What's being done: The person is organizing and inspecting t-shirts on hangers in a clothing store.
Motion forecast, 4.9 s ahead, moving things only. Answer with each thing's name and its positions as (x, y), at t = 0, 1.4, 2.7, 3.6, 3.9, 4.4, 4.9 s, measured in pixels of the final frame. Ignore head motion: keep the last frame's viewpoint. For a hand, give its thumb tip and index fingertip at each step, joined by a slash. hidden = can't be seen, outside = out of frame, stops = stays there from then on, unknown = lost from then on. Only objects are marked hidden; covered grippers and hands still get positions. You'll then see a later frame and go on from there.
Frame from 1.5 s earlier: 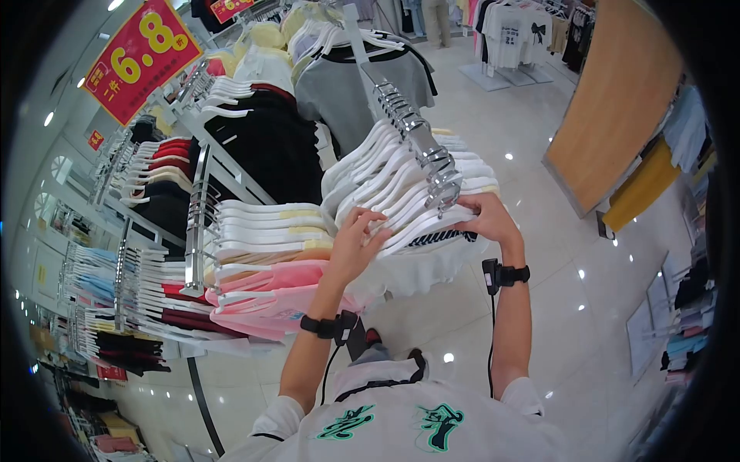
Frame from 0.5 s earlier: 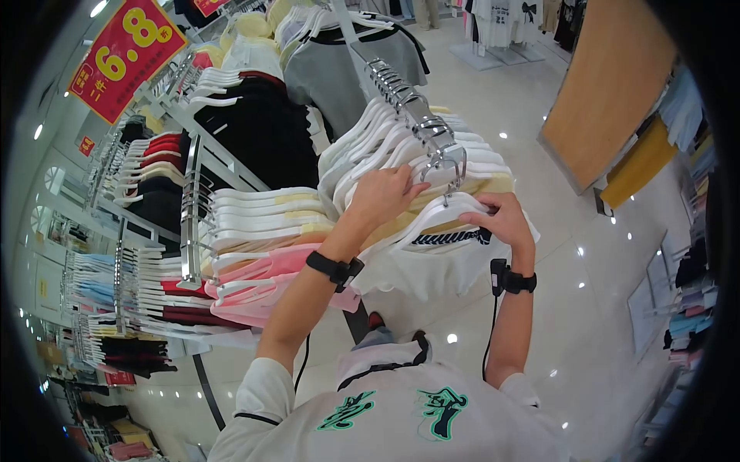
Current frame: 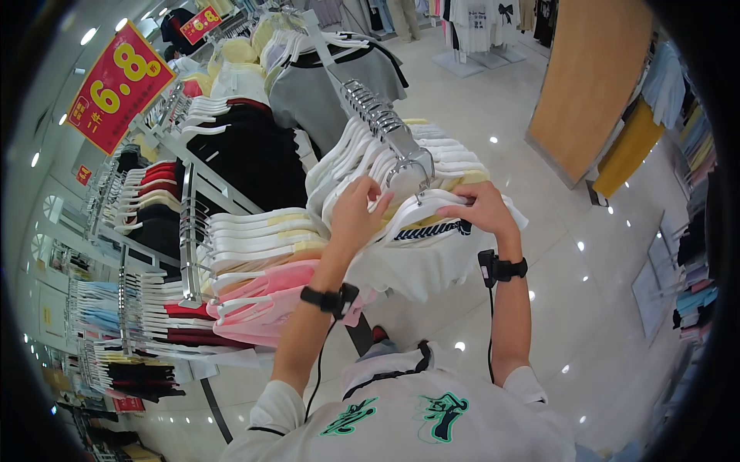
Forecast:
white t-shirt with navy striped trim on hanger: (425, 248) (425, 233) (426, 256) (413, 242) (421, 244) (429, 252) (411, 251)
left hand: (395, 192)/(376, 195) (356, 258)/(348, 252) (384, 327)/(387, 321) (349, 280)/(339, 251) (363, 279)/(347, 250) (388, 315)/(377, 285) (350, 411)/(350, 413)
right hand: (444, 212)/(452, 202) (478, 282)/(476, 281) (469, 346)/(465, 348) (468, 343)/(463, 346) (467, 343)/(462, 346) (454, 359)/(451, 363) (444, 345)/(443, 349)

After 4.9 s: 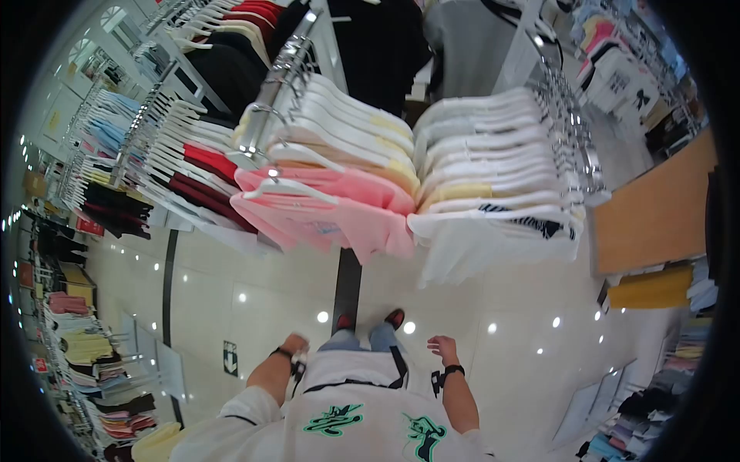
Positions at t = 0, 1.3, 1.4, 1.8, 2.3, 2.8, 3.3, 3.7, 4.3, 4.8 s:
white t-shirt with red print on hanger: (208, 225) (208, 225) (208, 225) (200, 230) (193, 218) (185, 214) stops
left hand: (308, 343)/(306, 344) (249, 335)/(255, 335) (238, 321)/(244, 321) (164, 239)/(170, 237) (177, 212)/(168, 203) (128, 180)/(129, 172) (151, 142)/(157, 128) stops
right hand: (435, 335)/(431, 337) (218, 257)/(221, 249) (201, 241)/(204, 224) (189, 239)/(186, 229) (195, 199)/(195, 195) (196, 178)/(198, 171) (180, 166)/(189, 140) (181, 165)/(189, 139) (181, 170)/(189, 145) (188, 156)/(192, 148)

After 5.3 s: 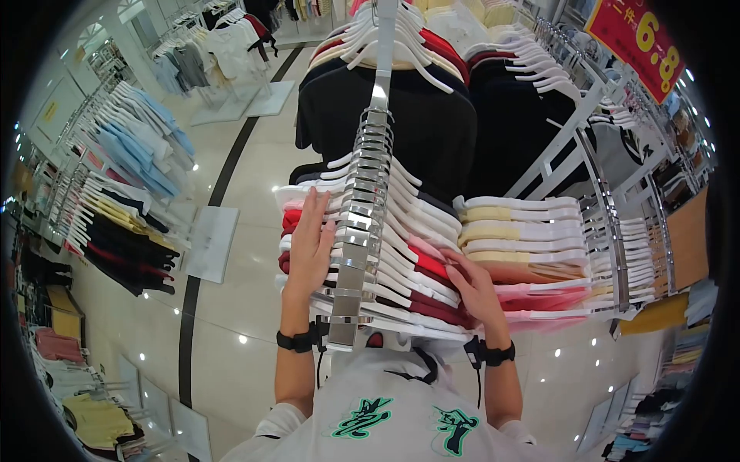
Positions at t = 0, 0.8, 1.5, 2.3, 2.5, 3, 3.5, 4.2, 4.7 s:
pink printed t-shirt on hanger: (425, 247) (412, 235) (455, 253) (577, 292) (597, 308) (605, 457) outside outside outside
left hand: (327, 219)/(323, 193) (329, 222)/(327, 193) (313, 210)/(299, 194) (307, 234)/(300, 218) (237, 320)/(234, 308) (556, 458)/(604, 424) (547, 460)/(546, 450) (494, 418)/(495, 406) (468, 422)/(472, 412)
right hand: (450, 262)/(446, 251) (415, 238)/(421, 234) (497, 263)/(507, 253) (638, 401)/(643, 394) (640, 429)/(643, 421) unknown

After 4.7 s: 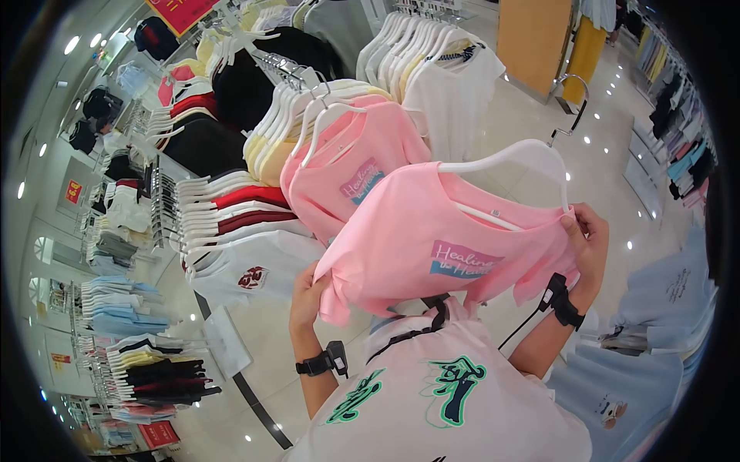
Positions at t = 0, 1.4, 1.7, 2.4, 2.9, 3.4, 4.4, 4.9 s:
pink printed t-shirt on hanger: (445, 243) (420, 248) (368, 245) (394, 218) (353, 257) (342, 241) (333, 266) (318, 241)
left hand: (329, 270)/(335, 261) (363, 248)/(356, 250) (285, 240)/(289, 247) (259, 254)/(271, 265) (244, 260)/(254, 274) (205, 269)/(215, 273) (173, 297)/(188, 303) (153, 301)/(168, 299)
right hand: (561, 218)/(565, 214) (479, 245)/(474, 229) (439, 262)/(435, 253) (528, 212)/(513, 190) (442, 288)/(444, 282) (457, 259)/(454, 256) (458, 245)/(456, 252) (471, 210)/(465, 217)

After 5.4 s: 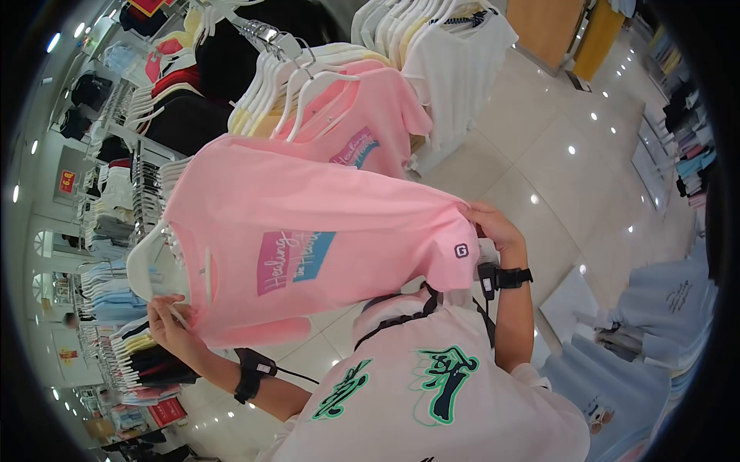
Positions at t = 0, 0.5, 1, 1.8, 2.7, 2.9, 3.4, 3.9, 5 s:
pink printed t-shirt on hanger: (312, 237) (310, 238) (319, 237) (377, 233) (337, 226) (313, 226) (247, 244) (248, 257) (291, 261)
left hand: (150, 297)/(168, 297) (169, 302)/(185, 303) (199, 290)/(212, 293) (345, 273)/(331, 255) (317, 265)/(312, 252) (297, 265)/(295, 254) (235, 268)/(238, 257) (211, 278)/(215, 272) (213, 229)/(205, 214)
right hand: (460, 201)/(453, 208) (451, 204)/(442, 210) (446, 222)/(425, 184) (411, 219)/(392, 188) (348, 247)/(336, 221) (320, 241)/(313, 221) (253, 270)/(255, 241) (291, 260)/(288, 243) (321, 247)/(337, 240)

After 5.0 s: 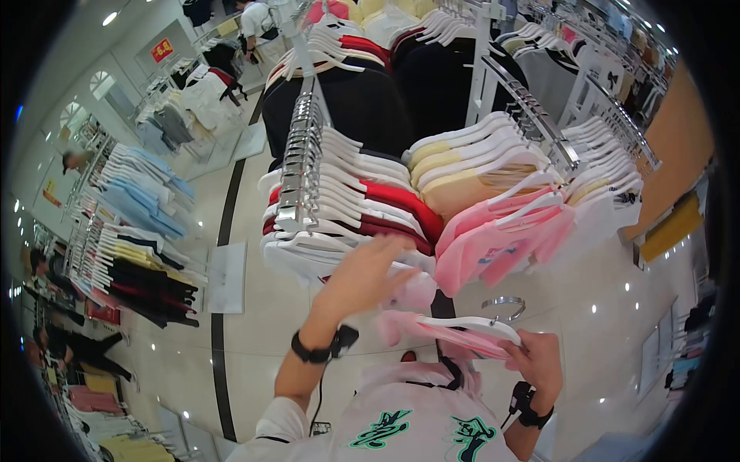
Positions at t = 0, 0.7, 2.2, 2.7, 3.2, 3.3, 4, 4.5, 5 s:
pink printed t-shirt on hanger: (451, 337) (529, 327) (382, 178) (378, 186) (375, 193) (371, 192) (395, 179) stops
red t-shirt on hanger: (402, 203) (407, 238) (390, 236) (389, 236) (389, 239) (392, 242) (383, 218) (378, 217) (391, 221)
left hand: (414, 270)/(410, 247) (399, 240)/(385, 214) (393, 248)/(380, 217) (390, 250)/(377, 222) (392, 251)/(379, 224) (391, 250)/(378, 223) (393, 250)/(384, 222) (388, 254)/(381, 223) (388, 257)/(376, 235)
right hand: (498, 344)/(510, 342) (564, 340)/(575, 344) (349, 178)/(354, 174) (395, 205)/(394, 204) (379, 207)/(375, 203) (376, 211)/(374, 205) (405, 216)/(412, 204) (390, 244)/(395, 234) (423, 201)/(426, 198)

